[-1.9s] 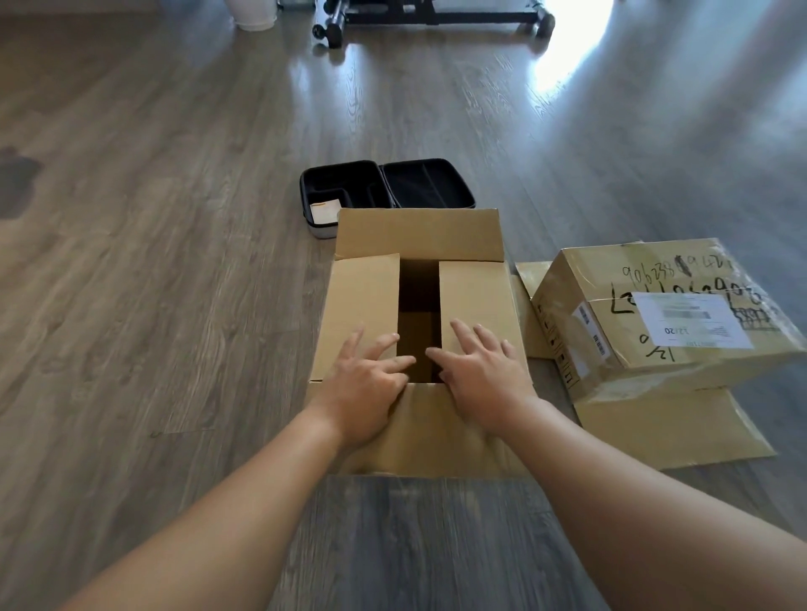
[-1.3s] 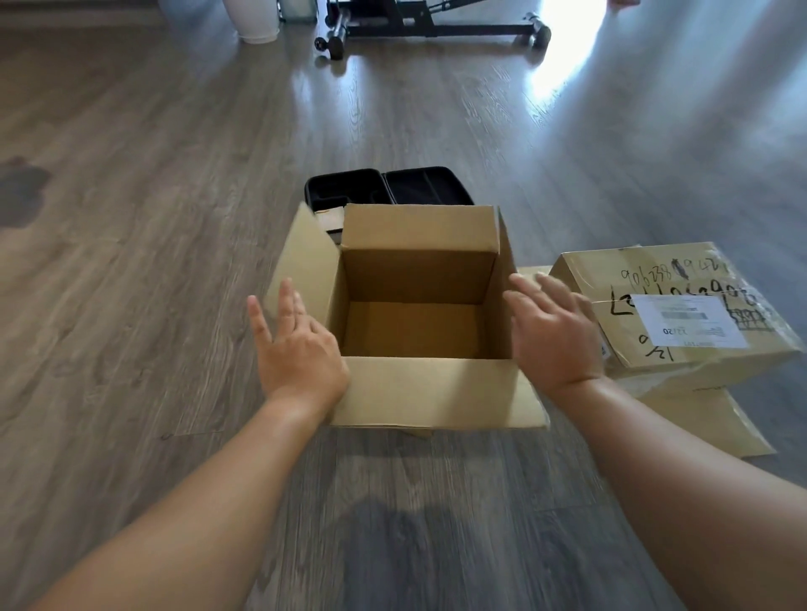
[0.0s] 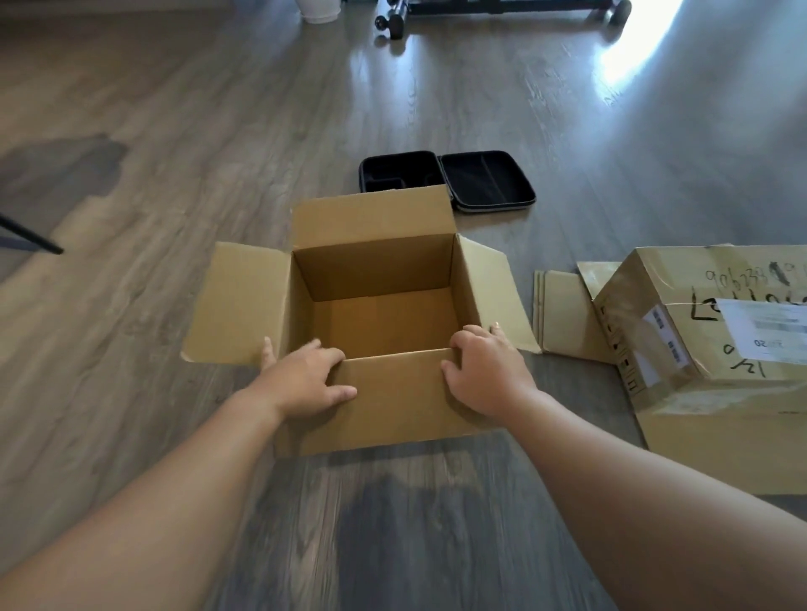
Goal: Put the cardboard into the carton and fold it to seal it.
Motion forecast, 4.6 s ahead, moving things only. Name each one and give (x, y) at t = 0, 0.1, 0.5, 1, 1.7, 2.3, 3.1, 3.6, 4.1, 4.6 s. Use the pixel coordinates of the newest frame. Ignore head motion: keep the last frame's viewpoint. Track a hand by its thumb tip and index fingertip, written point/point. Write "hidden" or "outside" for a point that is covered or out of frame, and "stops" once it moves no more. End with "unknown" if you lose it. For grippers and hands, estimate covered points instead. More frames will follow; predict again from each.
brown PICO carton marked 11/20: (376, 317) (365, 321) (336, 315) (114, 452) (92, 473) stops
stack of flat cardboard sheets: hidden hidden (350, 367) (350, 367) (350, 367) (362, 366) (374, 274) (182, 257) outside outside
left hand: (358, 385)/(347, 369) (354, 387)/(347, 380) (310, 376)/(313, 381) (89, 556)/(104, 555) (299, 428)/(317, 405) (322, 425)/(321, 424) (322, 348)/(320, 356) (147, 357)/(133, 361) outside outside
right hand: (443, 358)/(447, 353) (437, 360)/(440, 353) (416, 340)/(410, 344) (229, 442)/(216, 445) (391, 406)/(394, 394) (409, 424)/(417, 434) (430, 318)/(443, 336) (290, 296)/(308, 318) (72, 385)/(105, 383) (68, 539)/(74, 549)

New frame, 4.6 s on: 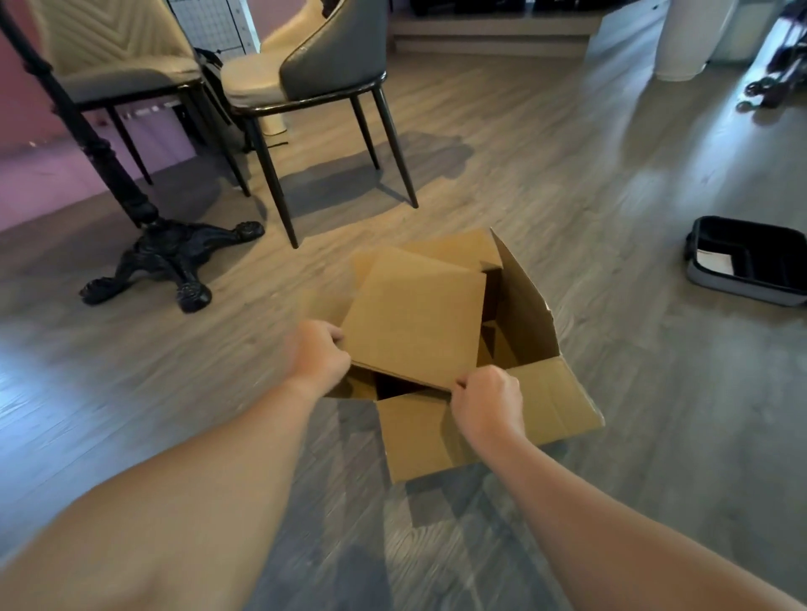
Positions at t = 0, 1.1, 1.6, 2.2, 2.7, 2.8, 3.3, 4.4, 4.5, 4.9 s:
brown PICO carton marked 11/20: (460, 353) (460, 353) (460, 353) (460, 353) (446, 348) (445, 346) (453, 344) (608, 360) (609, 359) (610, 351)
stack of flat cardboard sheets: (416, 316) (417, 339) (448, 325) (445, 352) stops
left hand: (341, 354)/(340, 332) (351, 363)/(356, 367) (385, 345)/(387, 337) (359, 358)/(349, 359) (345, 345)/(329, 347) (346, 334)/(338, 338) (393, 342)/(394, 326) (496, 386)/(523, 360) (498, 386)/(523, 363) (509, 381)/(522, 365)
right hand: (461, 382)/(458, 390) (472, 335)/(495, 318) (517, 338)/(534, 344) (553, 339)/(568, 338) (552, 332)/(560, 323) (538, 333)/(545, 319) (539, 369)/(529, 351) (785, 453)/(712, 406) (783, 453)/(714, 405) (748, 425)/(723, 404)

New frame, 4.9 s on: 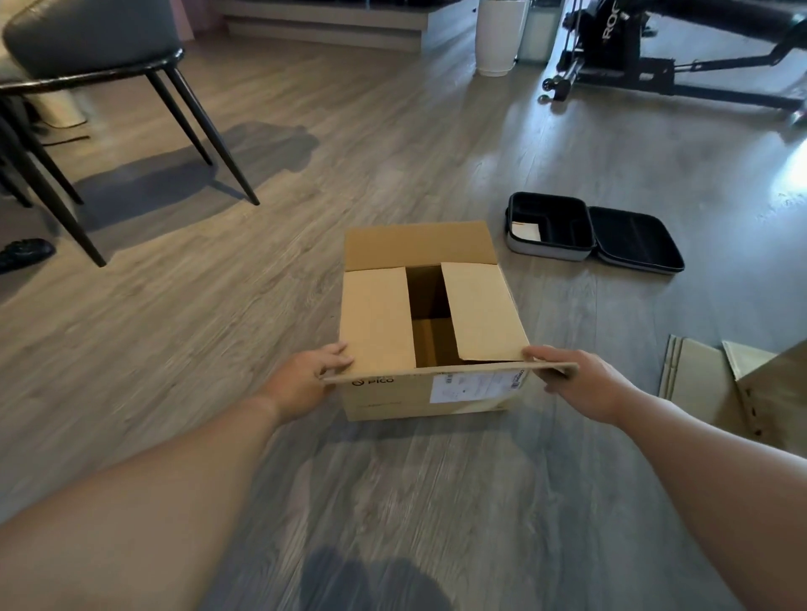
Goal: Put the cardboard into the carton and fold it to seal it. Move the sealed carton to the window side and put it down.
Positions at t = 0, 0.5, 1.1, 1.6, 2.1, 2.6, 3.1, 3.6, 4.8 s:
brown PICO carton marked 11/20: (432, 328) (429, 321) (438, 340) (465, 393) (467, 392) (479, 378) (478, 383) (457, 366) hidden
left hand: (340, 378)/(354, 358) (347, 352)/(338, 311) (376, 356)/(355, 340) (391, 389)/(396, 341) (391, 388)/(397, 345) (402, 374)/(381, 350) (416, 375)/(392, 313) (390, 363)/(377, 320) unknown
right hand: (539, 370)/(521, 357) (516, 347)/(530, 318) (519, 362)/(531, 385) (546, 339)/(562, 342) (566, 329)/(579, 327) (576, 329)/(607, 282) (560, 375)/(574, 363) (523, 345)/(527, 347) unknown

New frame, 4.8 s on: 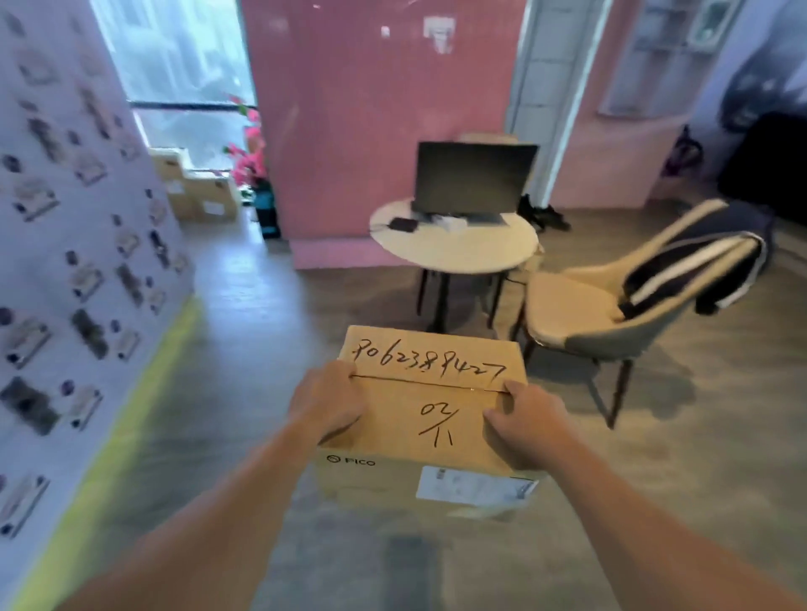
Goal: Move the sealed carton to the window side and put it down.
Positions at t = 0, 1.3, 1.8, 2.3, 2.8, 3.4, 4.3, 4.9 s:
brown PICO carton marked 11/20: (429, 413) (190, 166) (190, 138) (195, 115) (196, 104) (193, 103) (201, 137) (205, 153)
left hand: (343, 384)/(350, 378) (145, 161)/(144, 158) (154, 129)/(152, 127) (166, 110)/(165, 109) (170, 98)/(174, 100) (170, 99)/(173, 99) (184, 136)/(186, 135) (187, 152)/(187, 152)
right hand: (476, 395)/(492, 381) (216, 154)/(224, 153) (211, 128)/(221, 127) (211, 108)/(218, 109) (211, 98)/(217, 99) (209, 99)/(211, 101) (213, 135)/(219, 136) (216, 155)/(222, 154)

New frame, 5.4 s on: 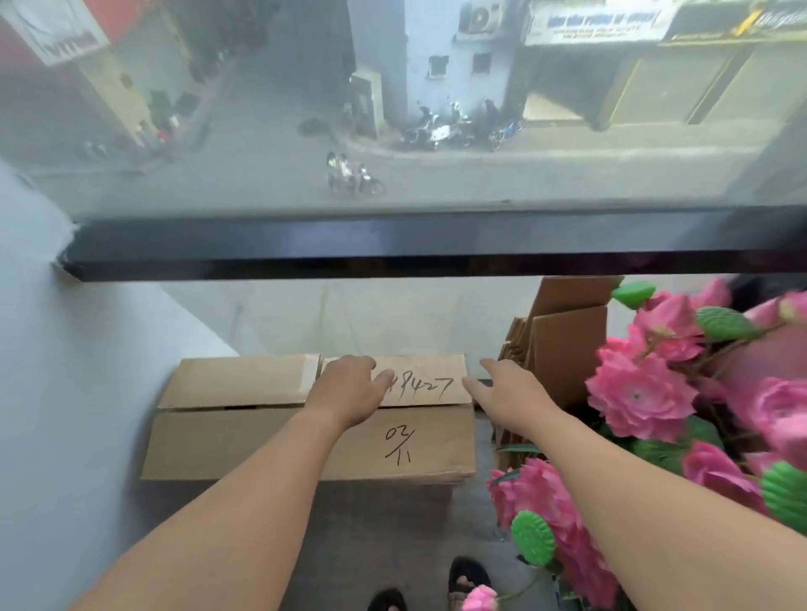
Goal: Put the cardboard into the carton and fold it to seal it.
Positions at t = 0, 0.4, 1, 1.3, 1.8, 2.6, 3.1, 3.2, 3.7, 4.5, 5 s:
left hand: (390, 366)/(374, 372) (496, 327)/(469, 345) outside unknown
right hand: (468, 376)/(484, 361) (594, 374)/(610, 367) unknown

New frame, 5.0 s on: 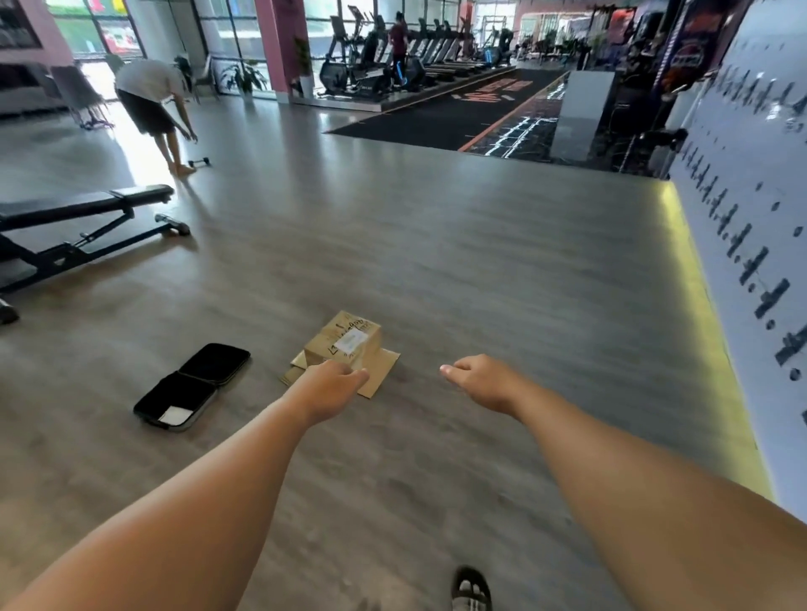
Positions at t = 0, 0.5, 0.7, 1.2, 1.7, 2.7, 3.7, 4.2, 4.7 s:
taped carton with white label and scribbled numbers: (345, 349) (345, 349) (345, 349) (345, 349) (345, 349) (349, 326) (361, 305) stops
left hand: (368, 364)/(359, 384) (365, 280)/(359, 300) (351, 270)/(348, 288) (338, 288)/(338, 301) (337, 350)/(337, 363) (334, 318)/(326, 318) (359, 307)/(366, 314) (374, 300)/(374, 298) (375, 316)/(369, 315)
right hand: (439, 361)/(453, 381) (411, 268)/(420, 282) (394, 260)/(401, 271) (368, 273)/(371, 279) (362, 329)/(365, 328) (363, 324)/(365, 316) (376, 306)/(377, 292) (376, 305)/(382, 294) (397, 305)/(396, 310)

